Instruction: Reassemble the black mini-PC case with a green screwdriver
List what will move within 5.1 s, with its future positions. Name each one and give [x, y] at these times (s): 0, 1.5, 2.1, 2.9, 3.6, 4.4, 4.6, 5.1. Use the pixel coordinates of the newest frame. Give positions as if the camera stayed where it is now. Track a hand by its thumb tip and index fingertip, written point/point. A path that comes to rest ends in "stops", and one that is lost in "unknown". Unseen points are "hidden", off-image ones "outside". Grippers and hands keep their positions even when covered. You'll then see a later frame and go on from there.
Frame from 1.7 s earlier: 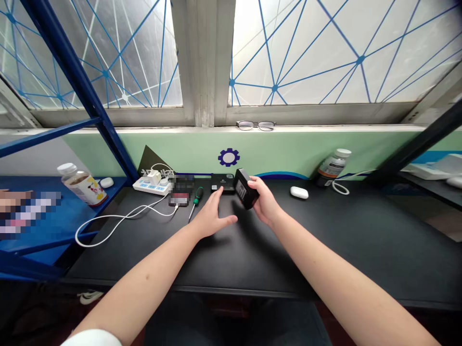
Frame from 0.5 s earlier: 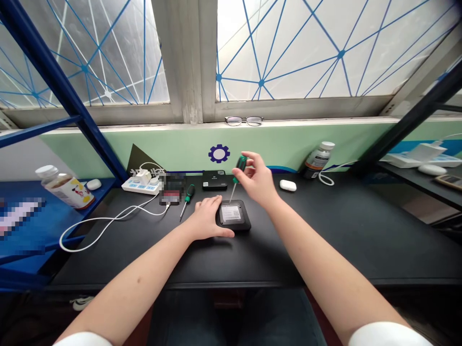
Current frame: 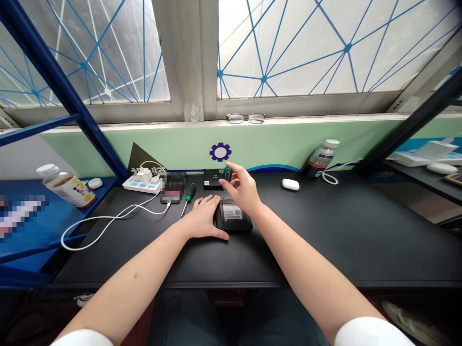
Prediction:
right hand: [221, 180]/[224, 165] [226, 178]/[220, 176] [230, 177]/[218, 174] [230, 180]/[216, 174] [218, 184]/[219, 174] [220, 180]/[222, 174] [221, 180]/[219, 173] [221, 179]/[224, 173]

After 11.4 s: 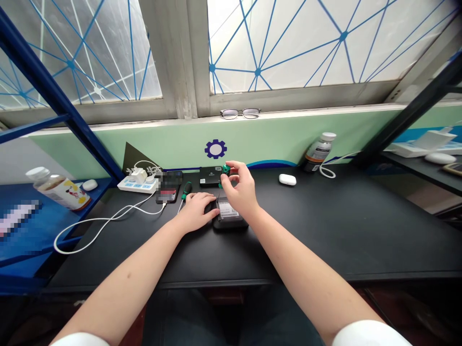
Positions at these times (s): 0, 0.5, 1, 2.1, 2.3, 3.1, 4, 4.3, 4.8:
green and black screwdriver: [224, 179] [221, 181] [219, 180] [219, 179] [218, 181] [219, 179] [245, 176] [244, 177] [242, 179]
left hand: [217, 210]/[218, 200] [218, 210]/[219, 201] [218, 210]/[219, 201] [217, 209]/[219, 201] [217, 208]/[219, 201] [217, 208]/[218, 202] [205, 199]/[211, 193] [222, 237]/[226, 202] [222, 230]/[224, 199]
right hand: [224, 175]/[224, 165] [214, 181]/[217, 171] [217, 180]/[216, 166] [217, 179]/[218, 165] [220, 178]/[214, 165] [218, 178]/[219, 161] [244, 173]/[244, 161] [242, 175]/[242, 163] [239, 177]/[241, 170]

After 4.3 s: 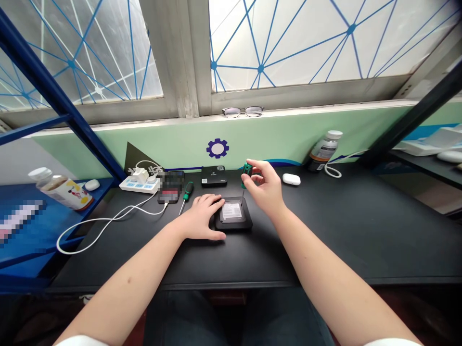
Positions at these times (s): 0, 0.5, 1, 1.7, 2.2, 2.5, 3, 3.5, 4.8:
right hand: [244, 175]/[245, 162] [241, 177]/[243, 169] [249, 172]/[247, 170] [241, 175]/[248, 168] [254, 169]/[244, 167] [237, 177]/[246, 168] [251, 170]/[240, 168] [240, 178]/[244, 168] [244, 173]/[249, 164]

